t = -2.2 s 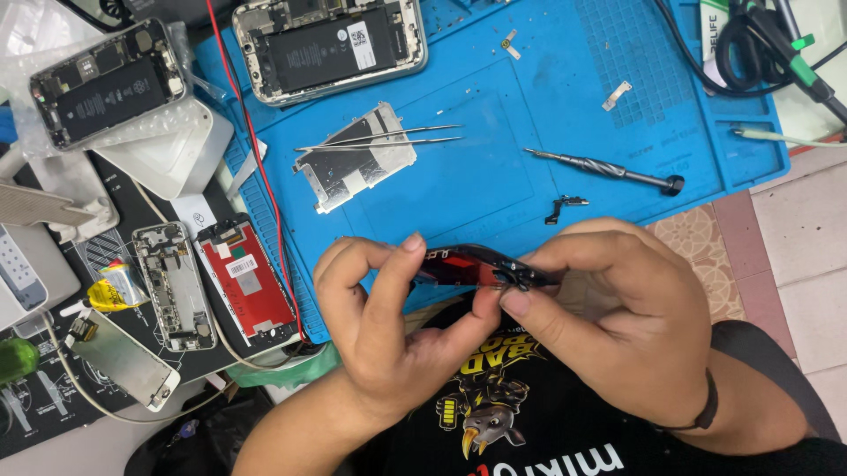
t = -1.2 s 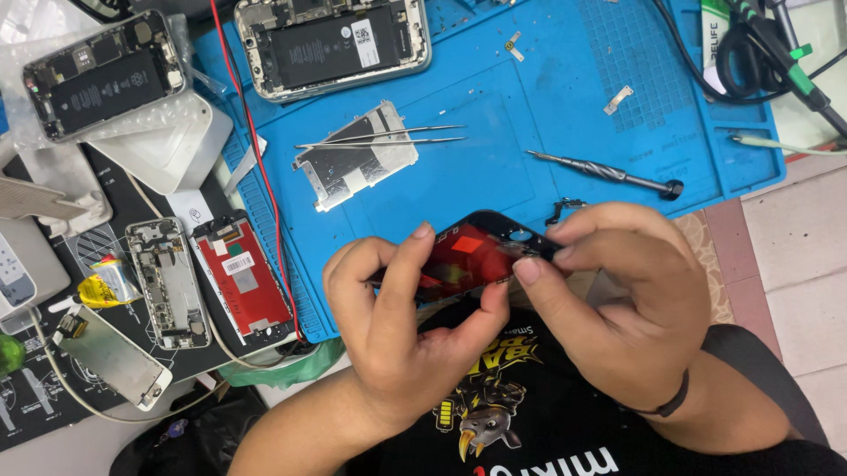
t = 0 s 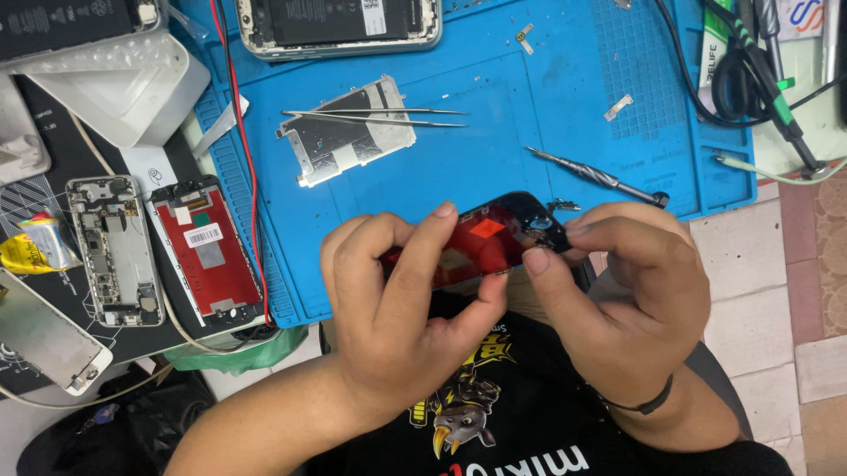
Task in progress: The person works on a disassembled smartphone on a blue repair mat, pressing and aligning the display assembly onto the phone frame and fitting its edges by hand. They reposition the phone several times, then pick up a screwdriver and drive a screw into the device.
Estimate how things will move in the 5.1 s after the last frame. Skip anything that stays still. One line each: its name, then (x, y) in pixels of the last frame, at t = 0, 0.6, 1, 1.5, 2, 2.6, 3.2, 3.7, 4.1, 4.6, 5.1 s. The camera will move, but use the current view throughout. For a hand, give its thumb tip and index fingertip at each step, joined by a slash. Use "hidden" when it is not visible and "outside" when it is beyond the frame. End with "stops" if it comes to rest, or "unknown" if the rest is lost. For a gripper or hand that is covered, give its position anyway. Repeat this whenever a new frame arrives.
red-backed phone display assembly: (470, 249) (476, 266) (481, 270) (481, 269) (481, 270) (478, 273) (481, 276) (485, 289) stops
left hand: (490, 270)/(444, 213) (508, 308)/(444, 213) (510, 320)/(460, 212) (507, 318)/(469, 213) (504, 323)/(472, 221) (503, 326)/(470, 221) (517, 304)/(455, 232) (519, 301)/(465, 257) (516, 302)/(466, 269) (520, 300)/(464, 254) (522, 304)/(463, 259)
right hand: (534, 256)/(584, 234) (534, 291)/(594, 235) (530, 304)/(593, 238) (528, 299)/(585, 221) (521, 302)/(576, 218) (522, 309)/(578, 227) (536, 291)/(577, 232) (554, 302)/(574, 262) (554, 315)/(574, 284) (555, 303)/(569, 264) (561, 305)/(582, 282)

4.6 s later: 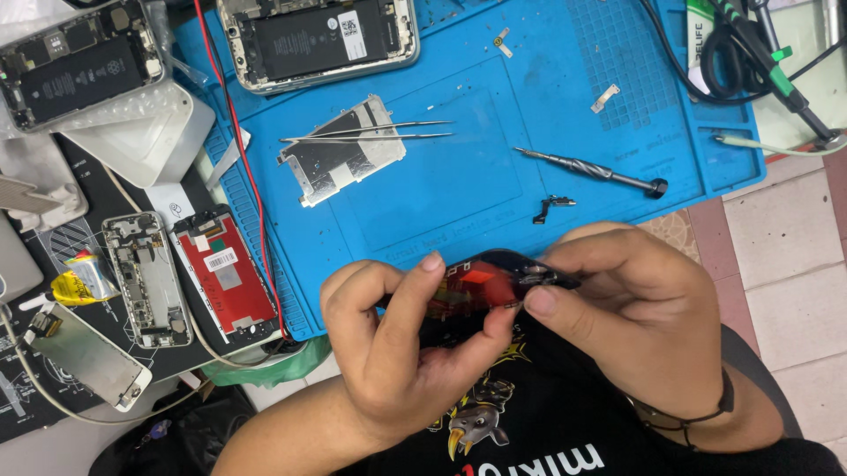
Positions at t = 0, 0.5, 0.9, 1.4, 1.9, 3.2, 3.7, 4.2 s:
red-backed phone display assembly: (474, 291) (476, 295) (479, 296) (480, 290) (481, 287) (424, 238) (419, 245) (419, 245)
left hand: (502, 301)/(433, 261) (504, 304)/(432, 266) (507, 303)/(437, 269) (509, 303)/(441, 265) (511, 303)/(442, 259) (440, 279)/(415, 201) (409, 333)/(359, 265) (329, 374)/(270, 347)
right hand: (541, 300)/(551, 262) (546, 303)/(562, 278) (554, 305)/(569, 288) (557, 297)/(573, 285) (560, 289)/(573, 279) (477, 276)/(469, 224) (572, 204)/(571, 180) (532, 197)/(525, 180)

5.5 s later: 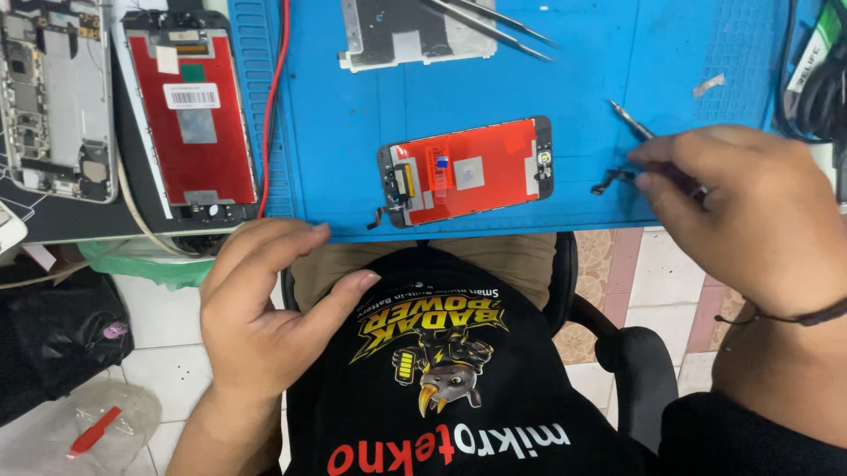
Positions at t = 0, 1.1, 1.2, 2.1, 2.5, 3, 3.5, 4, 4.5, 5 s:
small silver metal bracket: (708, 85) (708, 85) (708, 85) (708, 85) (712, 85) (673, 115) (545, 158) stops
left hand: (367, 278)/(320, 237) (414, 262)/(369, 215) (414, 262)/(370, 216) (415, 251)/(369, 207) (414, 252)/(366, 206) (488, 285)/(470, 220) (514, 259)/(518, 178) (489, 201)/(497, 161) (492, 192)/(507, 140) (496, 176)/(506, 138)
right hand: (648, 175)/(647, 152) (714, 96)/(742, 74) (715, 96)/(741, 75) (721, 108)/(737, 87) (710, 94)/(739, 82) (687, 113)/(712, 97) (554, 160)/(558, 141) (548, 157)/(552, 141) (550, 158)/(564, 144) (562, 181)/(549, 164)

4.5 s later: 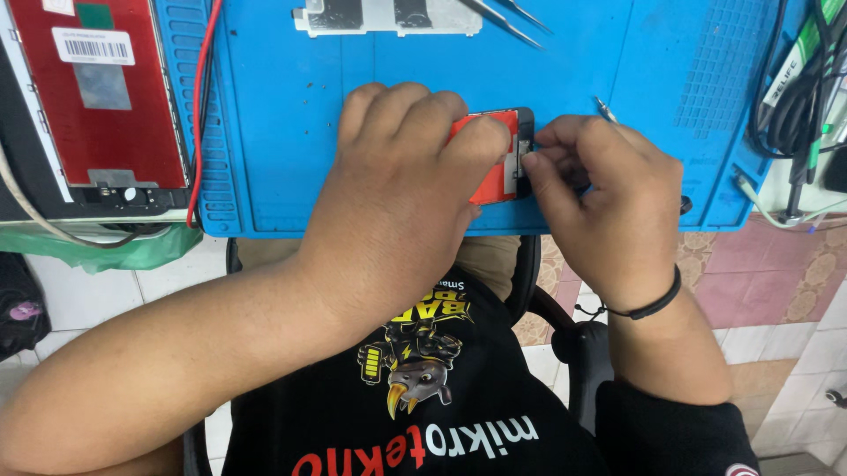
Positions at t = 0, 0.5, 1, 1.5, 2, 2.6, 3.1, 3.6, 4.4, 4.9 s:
red-backed phone display assembly: (447, 160) (450, 161) (451, 161) (453, 160) (458, 157) (501, 195) (509, 232) (510, 247) (509, 289) (495, 313)
small silver metal bracket: (524, 155) (525, 155) (526, 154) hidden hidden (588, 196) (602, 239) (600, 263) (587, 253) (558, 272)
left hand: (469, 194)/(492, 139) (476, 177)/(493, 138) (464, 187)/(499, 136) (460, 186)/(508, 144) (460, 206)/(475, 157) (512, 251)/(589, 180) (522, 293)/(618, 232) (523, 294)/(619, 249) (568, 280)/(574, 219) (546, 285)/(537, 280)
right hand: (532, 157)/(550, 144) (544, 185)/(533, 166) (546, 202)/(526, 164) (517, 215)/(525, 168) (532, 211)/(550, 164) (573, 223)/(599, 192) (582, 258)/(610, 227) (577, 289)/(622, 240) (570, 272)/(596, 233) (552, 291)/(569, 260)

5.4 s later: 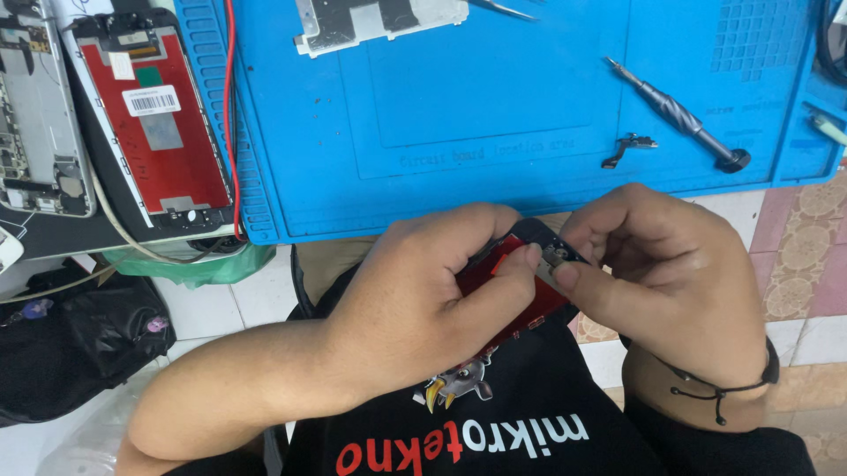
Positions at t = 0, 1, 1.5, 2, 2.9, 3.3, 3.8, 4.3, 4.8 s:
red-backed phone display assembly: (506, 299) (509, 292) (531, 313) (523, 352) (531, 359) (524, 341) (518, 333) (508, 330) (497, 321)
left hand: (534, 261)/(530, 261) (549, 265)/(531, 244) (538, 321)/(522, 290) (511, 375)/(517, 327) (517, 389)/(520, 330) (520, 350)/(514, 310) (515, 337)/(511, 300) (514, 320)/(503, 295) (523, 295)/(506, 281)
right hand: (562, 274)/(575, 251) (580, 271)/(604, 233) (553, 335)/(576, 290) (550, 374)/(580, 324) (550, 375)/(578, 334) (549, 359)/(569, 324) (547, 347)/(569, 316) (543, 338)/(559, 311) (548, 314)/(560, 287)

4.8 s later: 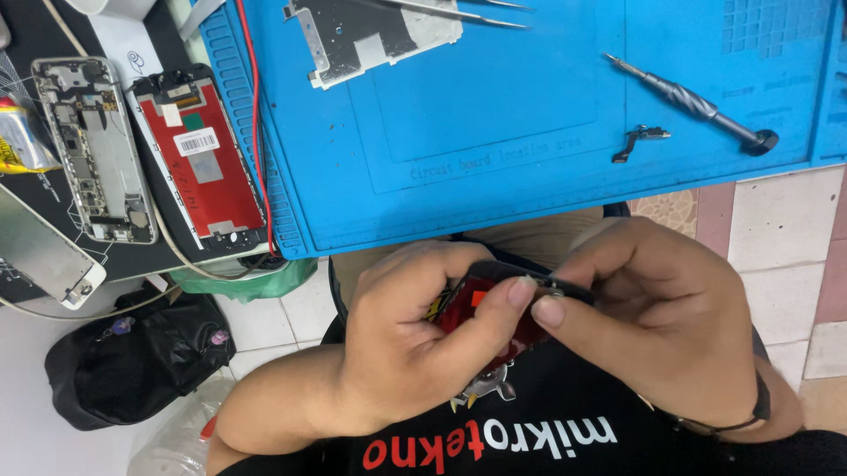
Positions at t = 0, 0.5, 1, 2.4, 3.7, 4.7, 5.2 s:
red-backed phone display assembly: (500, 320) (497, 312) (488, 288) (502, 274) (450, 180) (417, 194) (417, 194)
small silver metal bracket: hidden (536, 279) (523, 242) (579, 209) hidden hidden hidden
metal tweezers: (450, 11) (450, 11) (450, 11) (450, 11) (373, 6) hidden hidden
left hand: (519, 294)/(502, 281) (506, 277)/(490, 273) (495, 243)/(493, 242) (507, 207)/(522, 210) (522, 230)/(514, 160) (416, 296)/(384, 248) (420, 294)/(389, 244)
right hand: (554, 312)/(564, 285) (570, 296)/(561, 264) (540, 247)/(558, 229) (600, 205)/(614, 188) (508, 38)/(505, 3) unknown

